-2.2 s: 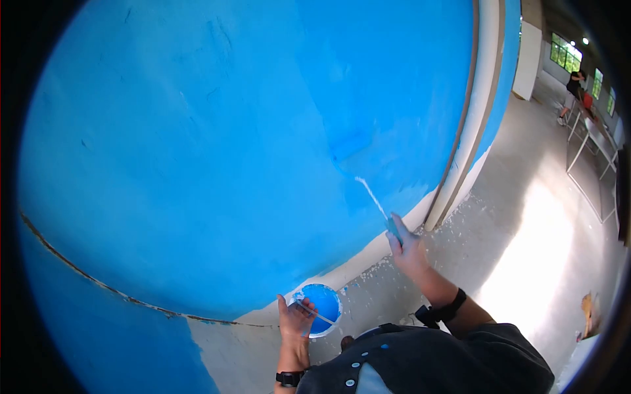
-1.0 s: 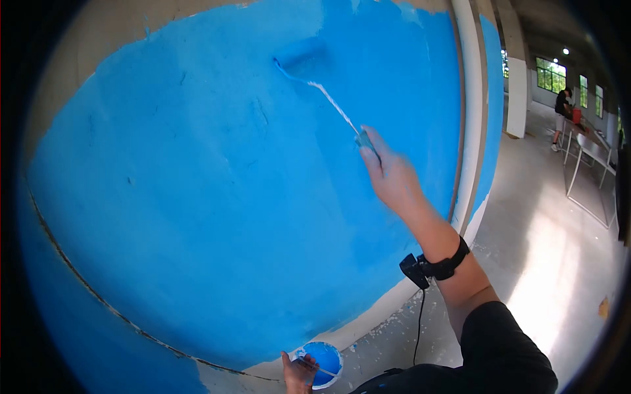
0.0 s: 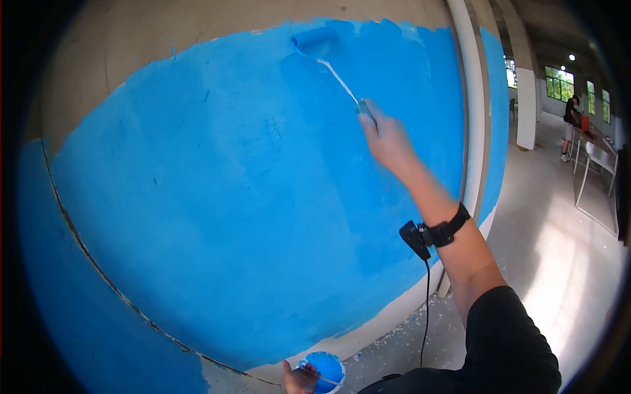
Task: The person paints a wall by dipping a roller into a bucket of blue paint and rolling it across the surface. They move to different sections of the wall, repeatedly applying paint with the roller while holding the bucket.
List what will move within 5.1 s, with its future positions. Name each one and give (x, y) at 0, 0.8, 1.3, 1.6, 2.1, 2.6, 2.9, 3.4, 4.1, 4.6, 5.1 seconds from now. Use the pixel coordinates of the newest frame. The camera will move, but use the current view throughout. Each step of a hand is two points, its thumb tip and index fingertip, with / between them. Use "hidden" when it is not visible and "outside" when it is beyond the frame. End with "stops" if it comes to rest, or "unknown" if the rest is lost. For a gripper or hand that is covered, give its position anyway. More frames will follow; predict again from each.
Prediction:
paint roller with teal handle: (330, 69) (337, 104) (351, 146) (377, 218) (381, 137) (426, 56) (418, 69) (429, 87) (431, 84) (441, 107) (434, 129)
small white bucket of blue paint: (321, 373) (311, 379) (309, 379) (313, 376) (329, 371) (338, 363) (340, 359) (341, 364) (345, 367) stops
left hand: (282, 360)/(308, 365) (274, 366)/(298, 369) (269, 364)/(295, 370) (274, 360)/(299, 366) (288, 361)/(312, 366) (297, 361)/(320, 364) (299, 361)/(321, 364) (301, 362)/(322, 365) (306, 361)/(326, 365) (307, 362)/(327, 366) unknown
right hand: (364, 118)/(366, 104) (369, 154)/(374, 140) (375, 198)/(380, 183) (403, 258)/(406, 244) (404, 180)/(412, 186) (439, 80)/(442, 95) (429, 98)/(433, 112) (446, 114)/(451, 124) (445, 116)/(448, 126) (454, 142)/(456, 151) unknown

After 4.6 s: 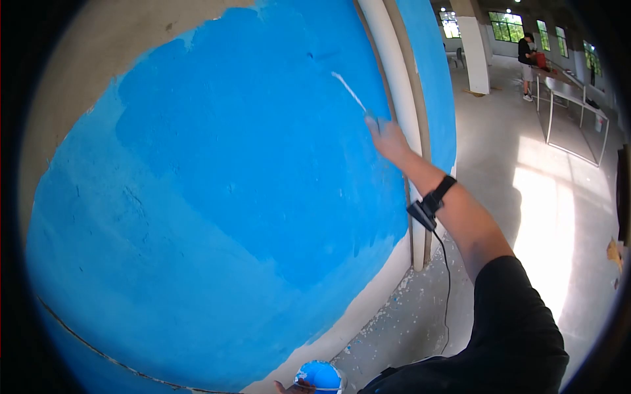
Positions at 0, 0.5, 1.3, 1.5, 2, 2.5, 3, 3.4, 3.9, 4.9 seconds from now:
paint roller with teal handle: (342, 81) (338, 110) (332, 156) (333, 266) (331, 366) (311, 390) (309, 390) (304, 377) (194, 247) (238, 249)
small white bucket of blue paint: (319, 379) (316, 383) (310, 389) (310, 390) outside outside outside (283, 386) (282, 381) outside

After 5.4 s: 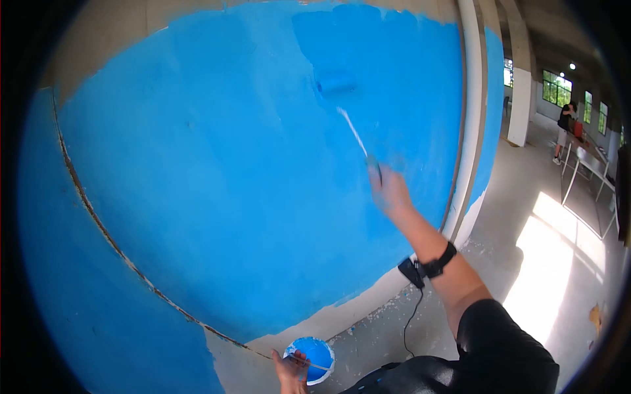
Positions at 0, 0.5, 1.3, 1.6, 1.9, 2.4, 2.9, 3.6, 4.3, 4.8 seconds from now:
paint roller with teal handle: (347, 118) (329, 30) (344, 152) (356, 213) (357, 201) (357, 211) (364, 208) (345, 341) (324, 370) (336, 350)
small white bucket of blue paint: (309, 361) (305, 364) (298, 370) (298, 374) (297, 376) (300, 375) (303, 374) (302, 369) (300, 372) (306, 364)
left hand: (269, 351)/(295, 352) (270, 352)/(294, 353) (260, 363)/(285, 363) (258, 366)/(283, 367) (260, 369)/(286, 370) (262, 371)/(287, 372) (266, 372)/(290, 374) (274, 367)/(295, 368) (278, 365)/(300, 365) (269, 353)/(295, 353)
right hand: (372, 168)/(377, 170) (360, 76)/(367, 90) (361, 199)/(372, 205) (370, 252)/(378, 257) (367, 243)/(375, 249) (364, 256)/(371, 261) (364, 251)/(368, 257) (383, 342)/(392, 338) (349, 366)/(354, 363) (379, 352)/(386, 345)

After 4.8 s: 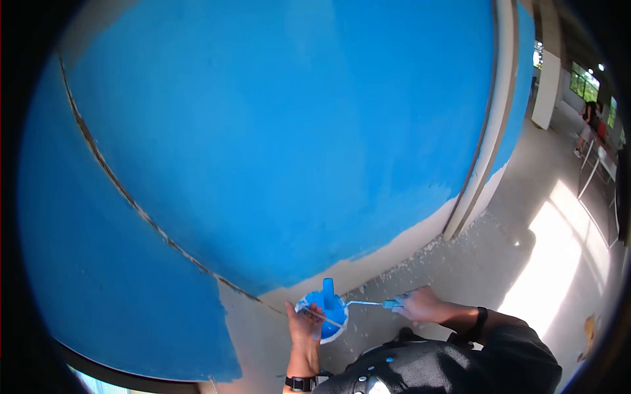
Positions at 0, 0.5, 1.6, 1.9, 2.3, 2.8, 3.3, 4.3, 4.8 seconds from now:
paint roller with teal handle: (354, 302) (333, 9) outside (330, 14) (334, 46) outside (358, 213) (362, 179) (382, 198)
small white bucket of blue paint: (321, 316) (323, 316) (316, 333) (319, 336) (312, 337) stops
left hand: (285, 303)/(311, 304) (283, 301)/(311, 300) (279, 320)/(305, 319) (280, 323)/(306, 322) (278, 326)/(302, 324) (277, 327)/(303, 327) (277, 333)/(302, 333) stops
right hand: (396, 307)/(404, 301) (387, 64)/(390, 74) (345, 32)/(359, 50) (359, 68)/(371, 79) (356, 99)/(368, 111) (340, 48)/(348, 64) (374, 249)/(382, 251) (371, 229)/(380, 234) (384, 243)/(389, 247)

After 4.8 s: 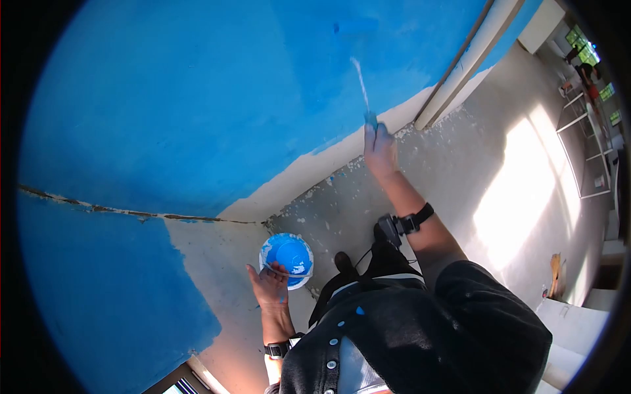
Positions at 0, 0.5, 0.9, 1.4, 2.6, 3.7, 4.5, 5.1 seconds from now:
paint roller with teal handle: (359, 71) (346, 126) (348, 127) (354, 106) (407, 87) (367, 132) (360, 142) (353, 210)
small white bucket of blue paint: (287, 261) (289, 258) (291, 254) (299, 245) (312, 234) (335, 213) (331, 208) (333, 202)
left hand: (246, 266)/(273, 263) (245, 265)/(274, 264) (247, 262)/(275, 262) (251, 254)/(282, 254) (263, 240)/(292, 245) (285, 217)/(315, 222) (288, 210)/(314, 214) (304, 198)/(326, 203)
right hand: (364, 130)/(370, 136) (360, 165)/(366, 169) (359, 158)/(364, 164) (356, 142)/(358, 150) (399, 107)/(391, 118) (375, 158)/(372, 170) (378, 164)/(380, 181) (381, 214)/(382, 211)

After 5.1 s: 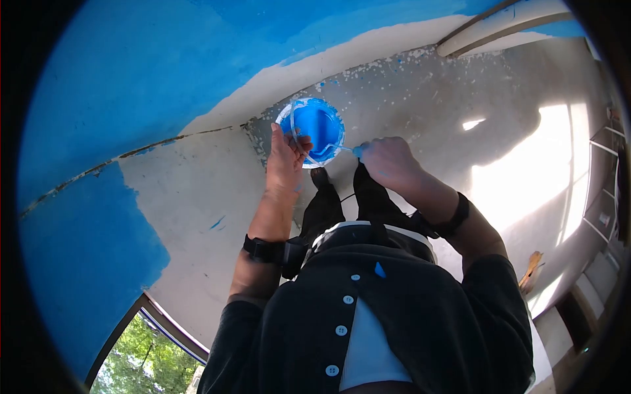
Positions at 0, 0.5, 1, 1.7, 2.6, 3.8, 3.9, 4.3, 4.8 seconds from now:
paint roller with teal handle: (334, 146) (333, 152) (379, 86) (417, 56) (467, 49) (402, 57) (375, 59) (396, 48) (386, 47)
small white bucket of blue paint: (310, 133) (313, 136) (309, 131) (297, 128) (305, 124) stops
left hand: (271, 126)/(302, 132) (268, 124)/(298, 133) (243, 122)/(282, 130) (249, 111)/(274, 127) (240, 119)/(270, 132) stops
right hand: (369, 159)/(372, 155) (375, 180)/(375, 171) (379, 140)/(376, 142) (405, 69)/(388, 75) (450, 59)/(434, 62) (391, 77)/(370, 89) (366, 95)/(347, 107) (390, 78)/(368, 88) (377, 82)/(361, 89)

